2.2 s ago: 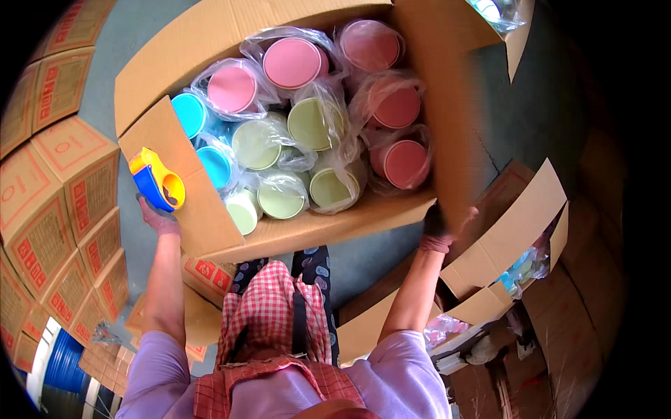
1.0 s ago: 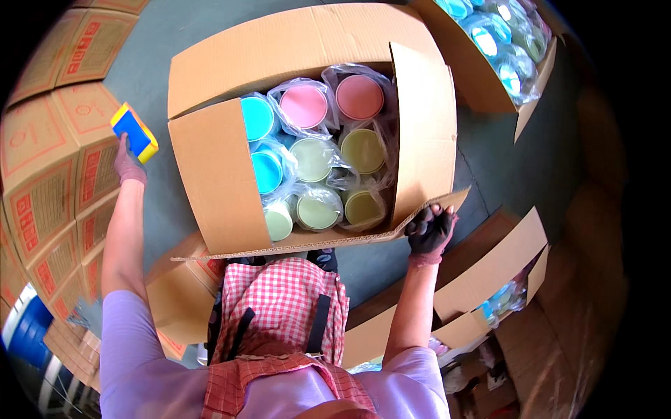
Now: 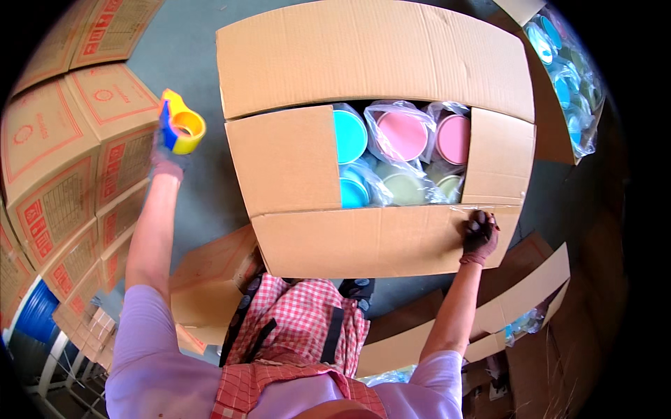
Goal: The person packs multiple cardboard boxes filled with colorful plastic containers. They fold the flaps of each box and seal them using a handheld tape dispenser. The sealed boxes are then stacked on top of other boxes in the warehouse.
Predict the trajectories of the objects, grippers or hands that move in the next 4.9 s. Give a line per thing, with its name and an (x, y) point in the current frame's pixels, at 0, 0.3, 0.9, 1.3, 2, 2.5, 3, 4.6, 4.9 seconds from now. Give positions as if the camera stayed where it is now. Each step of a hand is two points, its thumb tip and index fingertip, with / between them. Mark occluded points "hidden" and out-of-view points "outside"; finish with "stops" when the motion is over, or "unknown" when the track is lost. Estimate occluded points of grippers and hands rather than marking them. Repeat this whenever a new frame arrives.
blue and yellow tape dispenser: (180, 124) (223, 138) (345, 189) (325, 192) (440, 193) (450, 197) (159, 261) (240, 231) (164, 166)
cardboard box of plastic containers: (383, 152) (382, 164) (378, 200) (362, 176) (381, 162) (367, 156) (382, 193) (332, 140) (265, 95)
left hand: (166, 122)/(173, 112) (203, 81)/(216, 77) (303, 192)/(307, 186) (292, 217)/(289, 189) (418, 200)/(412, 171) (430, 209)/(428, 180) (156, 277)/(145, 261) (230, 217)/(238, 209) (160, 180)/(170, 174)
right hand: (494, 217)/(487, 214) (496, 215)/(490, 212) (483, 214)/(478, 213) (427, 186)/(406, 182) (535, 191)/(529, 191) (485, 176)/(482, 179) (484, 196)/(497, 179) (515, 203)/(504, 199) (390, 190)/(394, 190)

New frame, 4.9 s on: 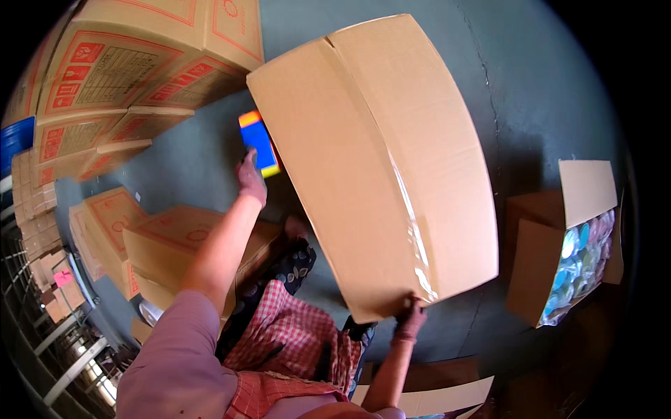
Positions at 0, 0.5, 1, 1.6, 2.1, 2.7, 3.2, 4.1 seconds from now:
blue and yellow tape dispenser: (258, 144) (266, 259) (323, 262) (272, 115) (276, 154) (401, 154) (489, 166) (568, 281)
cardboard box of plastic containers: (383, 168) (353, 111) (350, 101) (308, 20) (255, 17) stops
cardboard box of plastic containers: (564, 251) (564, 251) (564, 251) (564, 251) (564, 251) (564, 251) (576, 235) (577, 249)
left hand: (247, 154)/(254, 153) (270, 234)/(283, 231) (300, 229)/(315, 226) (256, 88)/(275, 90) (253, 147)/(276, 151) (394, 142)/(396, 157) (491, 167)/(474, 170) (563, 296)/(565, 282)
right hand: (414, 297)/(413, 296) (434, 253)/(421, 242) (413, 240)/(420, 237) (367, 67)/(358, 73) (385, 175)/(380, 177) (501, 303)/(498, 304) (522, 323)/(514, 322) (544, 304)/(540, 306)

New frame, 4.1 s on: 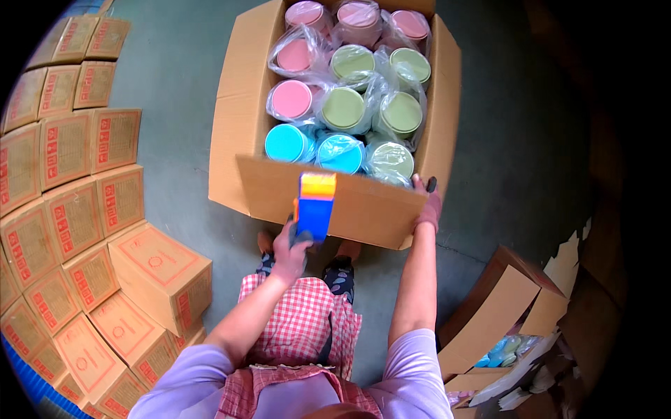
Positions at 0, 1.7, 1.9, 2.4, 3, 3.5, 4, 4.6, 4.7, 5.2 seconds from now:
blue and yellow tape dispenser: (315, 207) (198, 166) (195, 164) (195, 162) (201, 196) (190, 202) (209, 166) (282, 148) (286, 147) (371, 145)
cardboard box of plastic containers: (341, 115) (318, 151) (305, 155) (294, 165) (288, 143) (282, 159) (300, 160) (304, 152) stops
left hand: (304, 243)/(301, 224) (199, 180)/(197, 177) (195, 180)/(192, 177) (187, 174)/(187, 170) (203, 219)/(204, 216) (186, 220)/(191, 215) (191, 191)/(200, 178) (258, 155)/(258, 152) (264, 156)/(261, 151) (361, 149)/(350, 133)
right hand: (421, 179)/(432, 177) (409, 250)/(422, 225) (396, 244)/(404, 228) (445, 249)/(428, 241) (429, 90)/(419, 93) (426, 60)/(418, 63) (382, 139)/(393, 104) (323, 128)/(306, 136) (321, 129)/(312, 135) (431, 155)/(428, 162)

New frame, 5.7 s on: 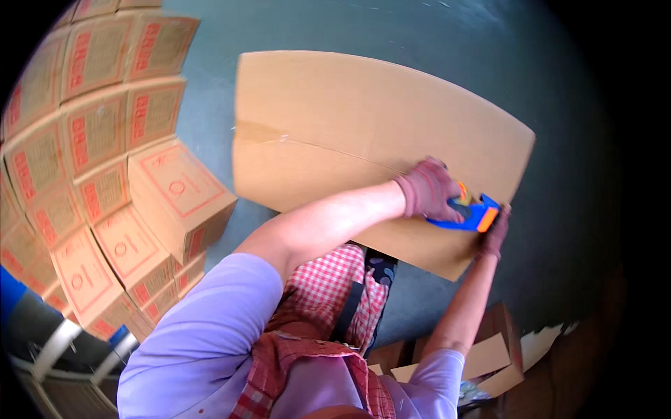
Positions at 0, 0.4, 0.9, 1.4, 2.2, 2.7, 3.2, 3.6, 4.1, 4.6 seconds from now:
blue and yellow tape dispenser: (465, 211) (211, 142) (270, 126) (250, 146) (196, 241) (201, 281) (226, 318) (232, 322) (260, 333) (318, 347)
cardboard box of plastic containers: (372, 157) (394, 169) (400, 164) (361, 159) (216, 136) (182, 155) stops
left hand: (451, 215)/(443, 188) (208, 156)/(199, 143) (270, 141)/(265, 139) (251, 159)/(246, 156) (196, 245)/(201, 246) (201, 286)/(208, 287) (223, 321)/(231, 320) (228, 326)/(239, 324) (254, 333)/(267, 335) (314, 350)/(326, 350)
right hand: (508, 205)/(493, 198) (533, 228)/(526, 226) (548, 238)/(544, 237) (531, 231)/(529, 225) (288, 177)/(296, 169) (262, 195)/(269, 193) (203, 134)/(217, 130) (157, 171)/(164, 165) (177, 189)/(185, 184) (185, 237)/(187, 235)

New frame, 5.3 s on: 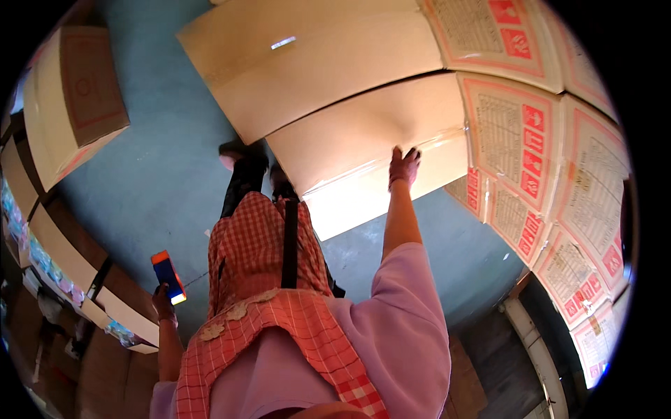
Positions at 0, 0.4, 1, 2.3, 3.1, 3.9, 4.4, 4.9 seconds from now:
blue and yellow tape dispenser: (168, 278) (184, 282) (196, 281) (178, 342) (163, 331) (162, 346) (143, 323) (154, 324)
cardboard box of plastic containers: (367, 152) (368, 139) (255, 110) hidden hidden hidden hidden hidden
cardboard box of plastic containers: (126, 319) (126, 319) (126, 319) (126, 319) (126, 319) (136, 308) (132, 314) (134, 309)
cardboard box of plastic containers: (58, 251) (58, 251) (58, 251) (58, 251) (73, 280) (77, 293) stops
left hand: (166, 286)/(171, 289) (182, 284)/(181, 282) (197, 285)/(202, 286) (178, 345)/(180, 340) (162, 329)/(164, 328) (164, 347)/(164, 346) (145, 323)/(147, 325) (156, 325)/(158, 326)
right hand: (393, 146)/(411, 147) (369, 136)/(387, 128) (224, 134)/(230, 132) (105, 288)/(107, 287) (80, 289)/(83, 289) (89, 294)/(93, 295) (93, 286)/(94, 282) (114, 280)/(117, 275)

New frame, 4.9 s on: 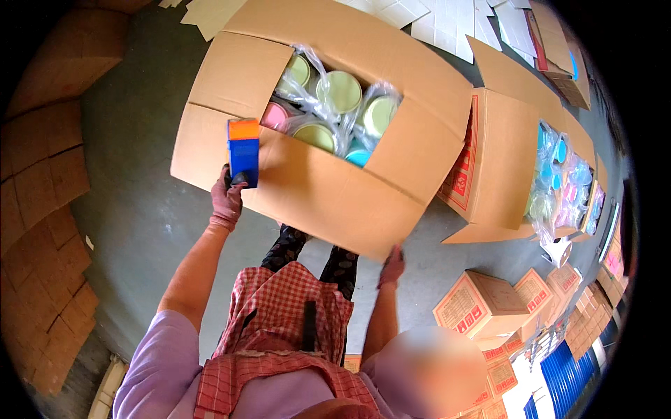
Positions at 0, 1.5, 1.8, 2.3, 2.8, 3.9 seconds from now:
blue and yellow tape dispenser: (243, 153) (314, 174) (309, 178) (342, 203) (366, 218) (197, 116)
cardboard box of plastic containers: (320, 131) (307, 168) (323, 170) stops
left hand: (240, 181)/(231, 164) (296, 178)/(293, 164) (289, 185)/(291, 163) (333, 206)/(321, 189) (361, 222)/(363, 203) (193, 122)/(185, 115)
right hand: (397, 242)/(392, 240) (375, 215)/(397, 206) (362, 193)/(353, 189) (381, 228)/(379, 231) (375, 220)/(374, 223) (307, 172)/(300, 170)

